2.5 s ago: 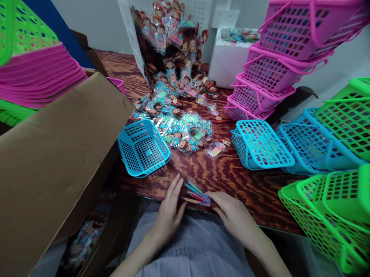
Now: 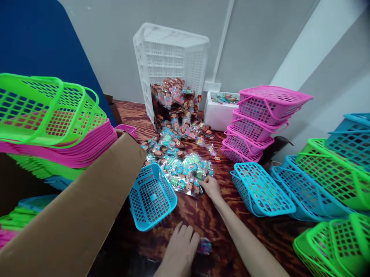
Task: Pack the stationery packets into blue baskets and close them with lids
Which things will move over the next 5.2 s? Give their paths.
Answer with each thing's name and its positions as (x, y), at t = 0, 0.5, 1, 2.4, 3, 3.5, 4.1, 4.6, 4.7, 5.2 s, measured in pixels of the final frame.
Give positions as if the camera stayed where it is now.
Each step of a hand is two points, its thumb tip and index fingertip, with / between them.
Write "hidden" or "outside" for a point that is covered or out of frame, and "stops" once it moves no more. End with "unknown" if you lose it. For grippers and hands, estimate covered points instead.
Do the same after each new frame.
stack of colorful stationery packets: (202, 246) (201, 243) hidden (198, 244) (204, 248) (207, 245) stops
bunch of green stationery packets: (201, 176) (206, 153) (192, 161) (196, 226) (201, 233) hidden hidden hidden hidden hidden
bunch of green stationery packets: hidden hidden hidden hidden hidden hidden (196, 163) (187, 164) (186, 165) (201, 202)
right hand: (199, 180)/(205, 184) (199, 157)/(201, 159) (192, 170)/(186, 163) (205, 234)/(194, 203) (220, 245)/(200, 226) (218, 246)/(201, 235) (195, 171)/(197, 163) (182, 173)/(181, 168) (184, 172)/(185, 164) (205, 213)/(202, 203)

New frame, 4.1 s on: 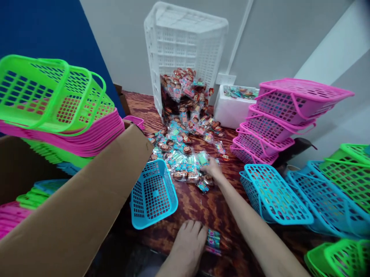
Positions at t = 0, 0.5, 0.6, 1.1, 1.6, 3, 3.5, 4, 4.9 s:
stack of colorful stationery packets: (211, 242) (211, 242) (211, 244) (211, 245) (207, 248) (208, 241) stops
bunch of green stationery packets: (203, 160) (194, 160) (192, 162) (206, 201) (205, 224) hidden hidden hidden hidden
bunch of teal stationery packets: hidden hidden hidden hidden hidden (208, 165) (226, 162) (229, 151) (205, 176)
left hand: (201, 243)/(207, 229) (201, 242)/(207, 229) (201, 245)/(207, 230) (202, 244)/(209, 232) (193, 247)/(204, 236) (190, 249)/(205, 227) (191, 249)/(205, 228) stops
right hand: (201, 168)/(205, 160) (188, 170)/(187, 164) (190, 169)/(192, 160) (210, 213)/(207, 202) (220, 225)/(209, 225) (203, 165)/(212, 161) (222, 158)/(224, 154) (228, 157)/(235, 138) (220, 193)/(209, 166)

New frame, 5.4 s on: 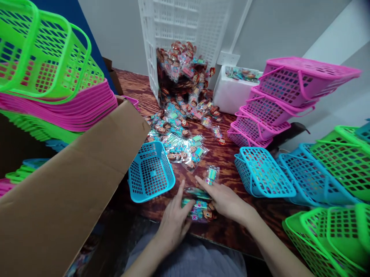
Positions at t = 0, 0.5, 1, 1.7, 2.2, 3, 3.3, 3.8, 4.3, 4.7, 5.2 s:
stack of colorful stationery packets: (199, 210) (198, 210) (196, 208) (191, 208) (189, 211) (193, 212) (194, 214) (196, 213) (198, 216) stops
bunch of teal stationery packets: (198, 193) (201, 191) (199, 191) (195, 188) (193, 194) (194, 195) (196, 199) (197, 200) (198, 204) hidden hidden
left hand: (184, 218)/(195, 203) (188, 218)/(195, 203) (188, 218)/(192, 201) (180, 218)/(186, 202) (178, 221)/(185, 204) (180, 221)/(192, 204) (178, 223)/(191, 206) (180, 221)/(192, 209) (181, 222)/(194, 211) (191, 221)/(201, 200) (192, 221)/(199, 203)
right hand: (215, 200)/(196, 178) (217, 195)/(205, 192) (217, 194)/(206, 192) (213, 195)/(204, 190) (209, 199)/(197, 183) (205, 200)/(199, 196) (212, 209)/(202, 197) (213, 208)/(202, 199) (214, 211)/(203, 203) (212, 210)/(205, 203) (212, 183)/(211, 178)

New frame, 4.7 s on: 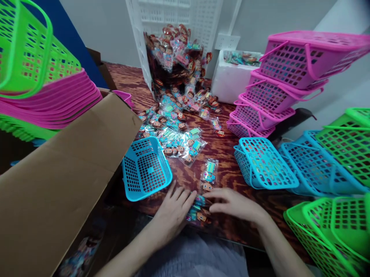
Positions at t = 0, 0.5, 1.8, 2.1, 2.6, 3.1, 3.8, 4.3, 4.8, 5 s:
bunch of green stationery packets: hidden hidden (175, 139) (177, 138) (189, 144) (200, 181) (210, 172) (214, 172) (218, 172) (218, 173)
left hand: (188, 216)/(198, 194) (189, 216)/(196, 197) (192, 222)/(196, 193) (193, 222)/(195, 194) (193, 221)/(196, 193) (188, 218)/(197, 195) stops
right hand: (209, 204)/(202, 197) (210, 177)/(208, 172) (170, 142)/(185, 129) (172, 141)/(184, 131) (192, 143)/(190, 138) (211, 189)/(200, 176) (211, 169)/(209, 161) unknown

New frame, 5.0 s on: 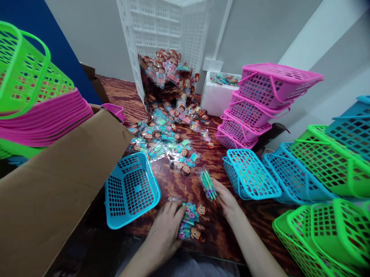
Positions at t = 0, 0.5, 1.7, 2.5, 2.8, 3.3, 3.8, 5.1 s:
open blue plastic basket: (132, 190) (132, 190) (132, 190) (132, 190) (132, 190) (132, 190) (132, 190) (167, 192)
stack of colorful stationery packets: (188, 222) (189, 221) (189, 221) (190, 219) (191, 219) (189, 217) (187, 223) (162, 195)
bunch of green stationery packets: (208, 185) (210, 186) (187, 199) (192, 201) (193, 203) hidden hidden hidden
blue doll-print stationery packet: (193, 160) (193, 160) (193, 160) (196, 161) (206, 174) hidden hidden hidden
left hand: (176, 236)/(188, 208) (177, 236)/(189, 209) (179, 235)/(188, 210) (181, 236)/(189, 210) (184, 236)/(191, 205) (183, 230)/(188, 197) (178, 241)/(192, 204) (153, 210)/(138, 190)
right hand: (209, 183)/(207, 181) (209, 185)/(205, 180) (200, 205)/(187, 198) (194, 165)/(198, 156) (209, 178)/(214, 158) (187, 229)/(187, 195) (190, 226)/(184, 201) (151, 191)/(155, 179)

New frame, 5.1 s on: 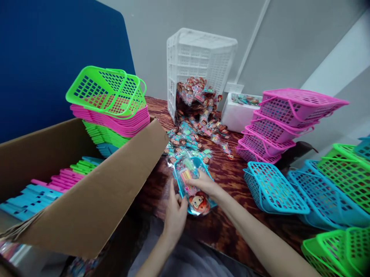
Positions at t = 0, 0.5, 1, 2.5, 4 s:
left hand: (184, 196)/(172, 180) (186, 202)/(174, 186) (187, 203)/(185, 190) (183, 204)/(184, 200) (185, 203)/(186, 201)
right hand: (185, 180)/(186, 173) (185, 185)/(190, 167) (192, 186)/(191, 176) (188, 195)/(184, 190) (184, 199)/(184, 195)

